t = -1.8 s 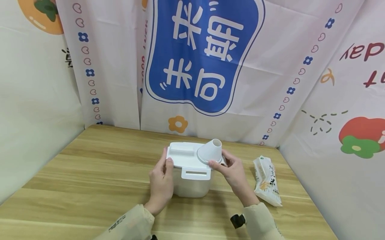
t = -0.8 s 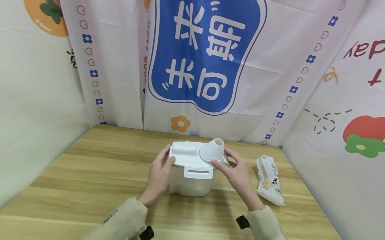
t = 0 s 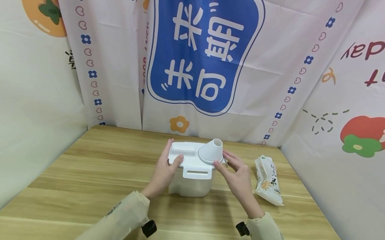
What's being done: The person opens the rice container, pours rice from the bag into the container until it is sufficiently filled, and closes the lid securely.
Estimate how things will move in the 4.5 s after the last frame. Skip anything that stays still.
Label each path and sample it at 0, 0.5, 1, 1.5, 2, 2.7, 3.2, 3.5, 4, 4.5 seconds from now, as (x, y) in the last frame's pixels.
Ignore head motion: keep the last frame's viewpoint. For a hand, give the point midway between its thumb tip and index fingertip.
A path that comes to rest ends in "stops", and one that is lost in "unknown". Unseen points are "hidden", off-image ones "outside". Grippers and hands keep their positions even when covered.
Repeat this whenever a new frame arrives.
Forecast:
left hand: (172, 146) (169, 148) (169, 148) (168, 148) (168, 148) (169, 147) (169, 147) (169, 147) (166, 143) (173, 135)
right hand: (213, 157) (213, 157) (213, 157) (213, 158) (213, 158) (213, 158) (214, 158) (214, 158) (213, 162) (209, 170)

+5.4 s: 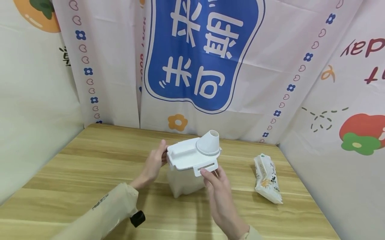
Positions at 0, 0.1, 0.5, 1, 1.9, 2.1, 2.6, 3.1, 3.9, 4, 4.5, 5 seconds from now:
left hand: (166, 145) (166, 148) (168, 155) (174, 162) (177, 166) (177, 166) (168, 159) (177, 155) (177, 154) unknown

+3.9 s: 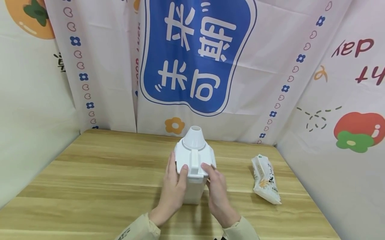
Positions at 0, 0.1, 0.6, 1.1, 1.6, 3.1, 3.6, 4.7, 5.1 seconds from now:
right hand: (195, 164) (195, 164) (194, 165) (194, 165) (195, 165) (194, 168) (194, 168) (194, 164) (205, 158)

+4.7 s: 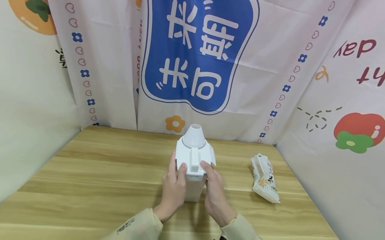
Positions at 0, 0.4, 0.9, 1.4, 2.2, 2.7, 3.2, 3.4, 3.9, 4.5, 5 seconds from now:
left hand: (174, 156) (175, 152) (175, 147) stops
right hand: (194, 162) (206, 156) (202, 155) stops

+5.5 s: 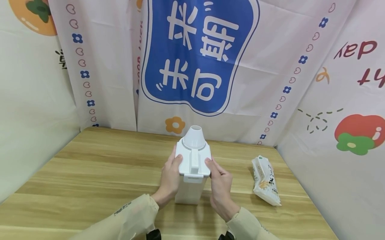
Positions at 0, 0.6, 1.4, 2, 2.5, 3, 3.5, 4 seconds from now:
white plastic rice container with spouted lid: (193, 167) (193, 167) (193, 167) (192, 167) (192, 167) (193, 162) (194, 157) (195, 153)
right hand: (201, 158) (202, 158) (202, 158) (201, 164) (200, 165) (199, 160) (199, 154) (200, 150)

